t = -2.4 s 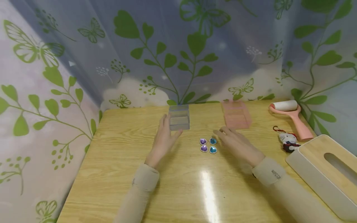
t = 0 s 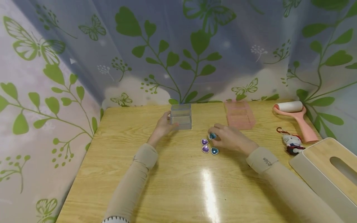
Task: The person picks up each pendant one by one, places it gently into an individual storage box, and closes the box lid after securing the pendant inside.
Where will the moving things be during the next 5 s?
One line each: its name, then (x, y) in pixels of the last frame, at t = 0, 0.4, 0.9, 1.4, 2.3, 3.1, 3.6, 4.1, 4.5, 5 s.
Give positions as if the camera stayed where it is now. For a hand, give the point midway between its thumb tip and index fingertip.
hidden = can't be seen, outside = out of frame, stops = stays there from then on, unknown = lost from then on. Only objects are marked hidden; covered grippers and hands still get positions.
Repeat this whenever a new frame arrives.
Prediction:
blue heart pendant: (213, 136) (209, 128) (200, 119) (192, 115) (181, 114) (179, 117) (177, 124) stops
right hand: (209, 137) (206, 128) (197, 119) (190, 115) (179, 115) (177, 117) (177, 117) (187, 112) (203, 118) (210, 132)

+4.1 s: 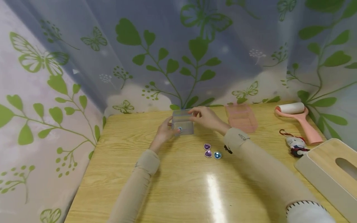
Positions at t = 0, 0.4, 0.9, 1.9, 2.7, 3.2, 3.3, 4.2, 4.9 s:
blue heart pendant: (218, 155) (218, 155) (218, 155) (218, 155) (212, 142) (202, 128) (200, 125) (189, 118) (185, 122)
right hand: (188, 116) (204, 123) (212, 136) (215, 155) (210, 142) (200, 128) (198, 126) (187, 120) (184, 122)

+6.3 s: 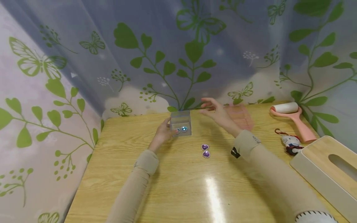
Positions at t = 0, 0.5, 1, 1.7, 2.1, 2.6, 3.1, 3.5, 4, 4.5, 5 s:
purple heart pendant: (205, 147) (205, 147) (205, 147) (205, 147) (205, 147) (205, 147) (206, 145) (207, 138) (210, 124) (220, 121) (224, 118)
pink translucent storage box: (239, 118) (239, 118) (239, 118) (236, 120) (235, 120) (232, 119) stops
left hand: (174, 123) (174, 123) (189, 124) (206, 142) (205, 144) (205, 147) (205, 146) (207, 138) (211, 125) (220, 121) (223, 120)
right hand: (200, 105) (225, 103) (236, 109) (239, 116) (239, 117) stops

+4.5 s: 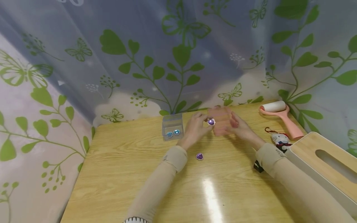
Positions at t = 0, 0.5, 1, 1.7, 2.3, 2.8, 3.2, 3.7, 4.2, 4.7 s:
purple heart pendant: (211, 122) (215, 119) (217, 120) (217, 121) (217, 124) stops
left hand: (211, 122) (215, 121) (216, 119) (217, 121) (217, 120) (214, 114) (205, 129) (204, 144) (204, 154) (201, 155)

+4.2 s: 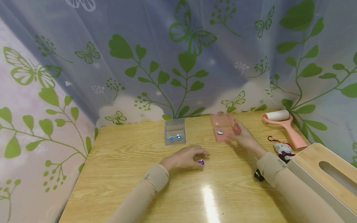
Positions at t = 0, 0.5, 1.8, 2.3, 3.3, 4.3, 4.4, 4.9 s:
purple heart pendant: (201, 162) (201, 163) (204, 159) (206, 150) (218, 135) (226, 129) stops
left hand: (206, 159) (203, 161) (204, 159) (206, 149) (217, 136) (225, 128) (226, 129) (228, 129)

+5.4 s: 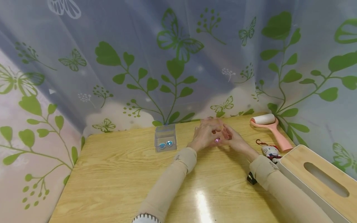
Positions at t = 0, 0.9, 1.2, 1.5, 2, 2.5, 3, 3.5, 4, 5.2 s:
left hand: (219, 131) (198, 123) (201, 123) (202, 124) (201, 124) (200, 122) (201, 122) (201, 122) (202, 123) (203, 131)
right hand: (219, 130) (225, 114) (222, 116) (219, 118) (215, 121) (219, 116) (219, 116) (218, 118) (218, 120) (216, 129)

